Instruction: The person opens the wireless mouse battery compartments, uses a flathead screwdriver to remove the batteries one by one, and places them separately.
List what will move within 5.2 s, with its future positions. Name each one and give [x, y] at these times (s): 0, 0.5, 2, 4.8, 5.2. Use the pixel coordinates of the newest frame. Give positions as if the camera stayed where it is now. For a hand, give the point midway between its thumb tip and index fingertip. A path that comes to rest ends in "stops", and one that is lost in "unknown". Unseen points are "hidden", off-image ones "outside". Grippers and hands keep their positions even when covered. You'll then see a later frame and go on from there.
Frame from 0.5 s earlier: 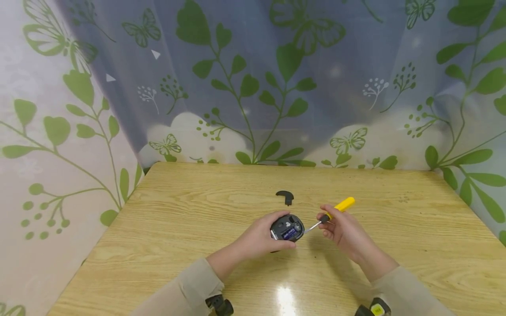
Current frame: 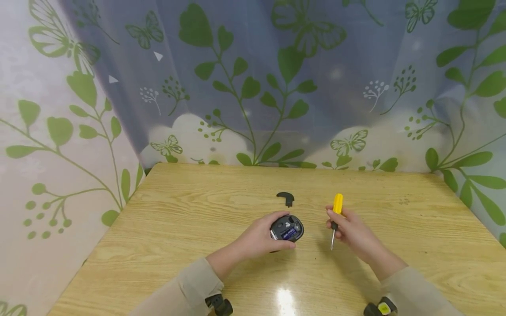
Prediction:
yellow-handled screwdriver: [336, 219] [348, 214] [375, 214] [378, 217] [378, 218]
right hand: [324, 206] [338, 205] [369, 211] [372, 211] [373, 205]

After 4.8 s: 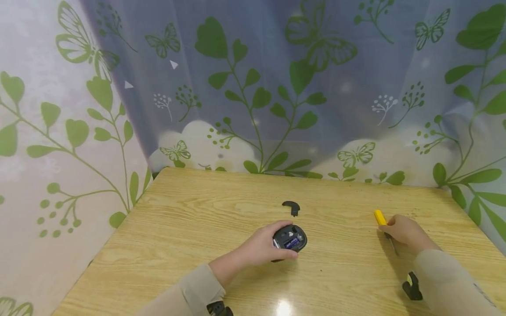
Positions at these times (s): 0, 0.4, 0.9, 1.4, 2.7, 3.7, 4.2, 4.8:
right hand: [379, 222] [379, 216] [367, 213] [343, 212] [299, 230] [296, 236] [298, 231] [305, 228]

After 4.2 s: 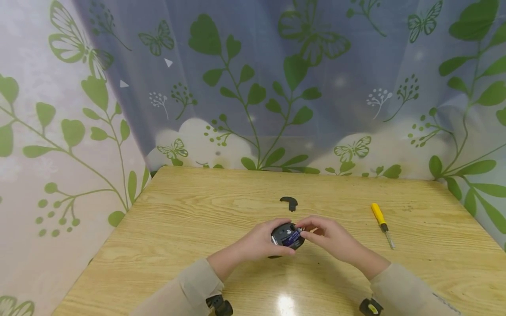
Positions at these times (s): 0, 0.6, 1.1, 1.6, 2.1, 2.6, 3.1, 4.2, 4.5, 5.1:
purple-blue battery: [293, 237] [298, 234] [306, 228] [315, 224] [322, 221] [331, 222] [336, 217] stops
right hand: [295, 226] [301, 223] [309, 216] [315, 212] [322, 209] [329, 207] stops

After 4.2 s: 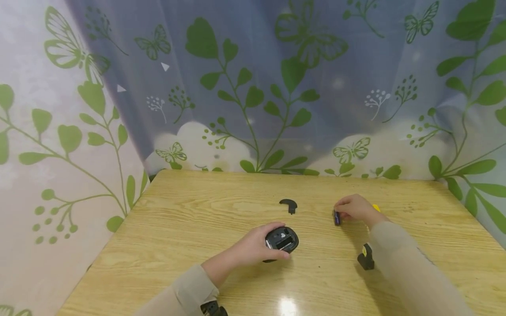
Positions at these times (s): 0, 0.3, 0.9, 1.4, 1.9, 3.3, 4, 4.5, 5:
black wireless mouse: [281, 241] [281, 240] [280, 240] [280, 240] [273, 231] [252, 214] stops
left hand: [286, 235] [286, 235] [285, 235] [285, 234] [277, 225] [256, 203] stops
right hand: [332, 207] [331, 206] [330, 208] [335, 205] [338, 207] [341, 216] [338, 218] stops

